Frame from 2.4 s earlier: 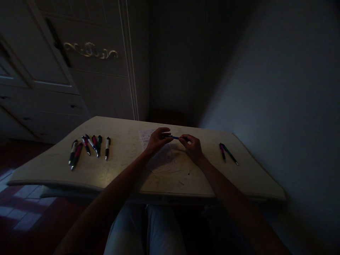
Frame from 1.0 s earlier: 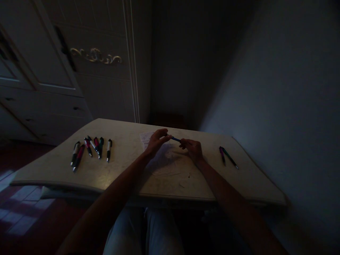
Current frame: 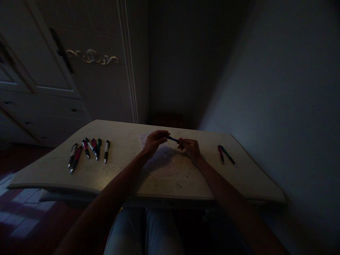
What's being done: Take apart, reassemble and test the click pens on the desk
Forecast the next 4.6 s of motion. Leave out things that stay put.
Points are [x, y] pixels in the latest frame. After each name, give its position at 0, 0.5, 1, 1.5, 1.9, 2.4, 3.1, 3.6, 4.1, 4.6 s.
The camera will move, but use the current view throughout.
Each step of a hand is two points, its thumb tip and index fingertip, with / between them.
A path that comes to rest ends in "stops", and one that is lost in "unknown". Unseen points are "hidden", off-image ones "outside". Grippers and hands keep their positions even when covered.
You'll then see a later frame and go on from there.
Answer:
blue click pen: [173, 139] [174, 139] [172, 139] [174, 136] [174, 138] [166, 135] [166, 138] [165, 137] [165, 137] [168, 138]
left hand: [168, 139]/[167, 133] [168, 138]/[167, 135] [167, 135]/[166, 136] [166, 137]/[165, 132] [168, 139]/[167, 133] [161, 134]/[159, 130] [161, 133]/[159, 134] stops
right hand: [179, 138]/[177, 144] [180, 138]/[178, 144] [177, 142]/[177, 139] [181, 139]/[182, 138] [182, 139]/[182, 139] [183, 139]/[182, 135] [181, 141]/[179, 140] stops

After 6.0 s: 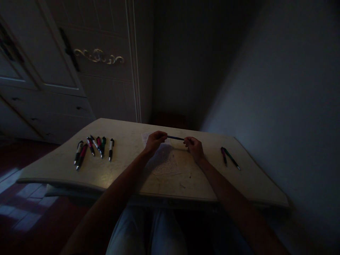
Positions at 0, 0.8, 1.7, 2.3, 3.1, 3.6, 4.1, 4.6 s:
blue click pen: [174, 138] [173, 137] [174, 141] [171, 146] [174, 146] [183, 146] stops
left hand: [168, 136]/[166, 135] [166, 136]/[163, 128] [168, 139]/[168, 130] [171, 136]/[170, 131] [170, 134]/[169, 129] [156, 138]/[158, 136] [163, 144]/[165, 141] [163, 144]/[165, 142]
right hand: [185, 139]/[184, 141] [185, 139]/[184, 141] [183, 145]/[182, 147] [172, 150]/[169, 150] [172, 150]/[174, 150] [177, 147]/[176, 144] [175, 149]/[173, 150] [176, 147]/[175, 149]

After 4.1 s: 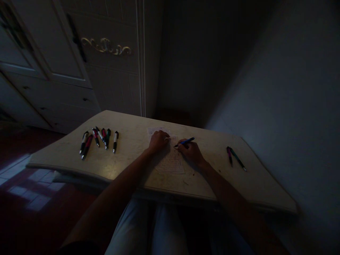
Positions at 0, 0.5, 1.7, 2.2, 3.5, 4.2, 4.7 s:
left hand: [167, 140]/[169, 137] [167, 139]/[170, 138] [164, 132]/[166, 129] [165, 132]/[167, 129] [162, 131]/[163, 127] stops

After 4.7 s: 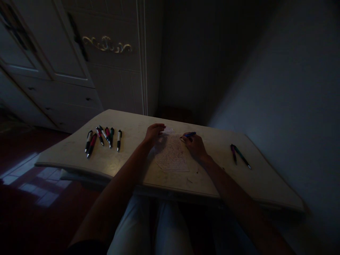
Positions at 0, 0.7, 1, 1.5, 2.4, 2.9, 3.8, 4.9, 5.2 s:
blue click pen: [188, 136] [195, 132] [196, 130] [208, 132] [246, 156] [247, 158] stops
white click pen with black grip: [119, 140] [119, 140] [119, 140] [119, 140] [119, 140] [125, 137] [134, 130] [177, 128] [174, 130]
left hand: [163, 129]/[164, 126] [150, 120]/[151, 118] [149, 120]/[150, 117] [154, 120]/[156, 117] [152, 121]/[155, 118] [134, 133]/[135, 130] [136, 131]/[131, 124] [168, 127]/[166, 126] [166, 123]/[164, 129]
right hand: [182, 136]/[182, 138] [192, 132]/[201, 123] [193, 131]/[202, 120] [210, 128]/[209, 127] [247, 148]/[245, 155] [207, 154]/[204, 155] [182, 150]/[180, 153] [187, 125]/[185, 132] [183, 131]/[183, 133]

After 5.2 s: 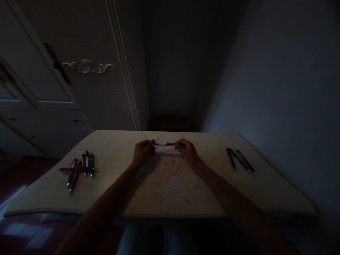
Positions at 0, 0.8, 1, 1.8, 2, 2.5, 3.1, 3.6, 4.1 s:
left hand: [156, 139]/[155, 144] [154, 139]/[154, 146] [154, 139]/[153, 145] [154, 141]/[152, 142] [155, 142]/[153, 142] [159, 144]/[157, 142] [163, 146]/[161, 146] [159, 141]/[161, 145] [160, 142]/[157, 150]
right hand: [175, 144]/[175, 146] [175, 143]/[174, 148] [175, 144]/[174, 143] [195, 148]/[191, 147] [194, 148]/[190, 146] [183, 143]/[182, 140] [176, 151]/[170, 150] [173, 150]/[170, 147] [170, 152]/[168, 150]

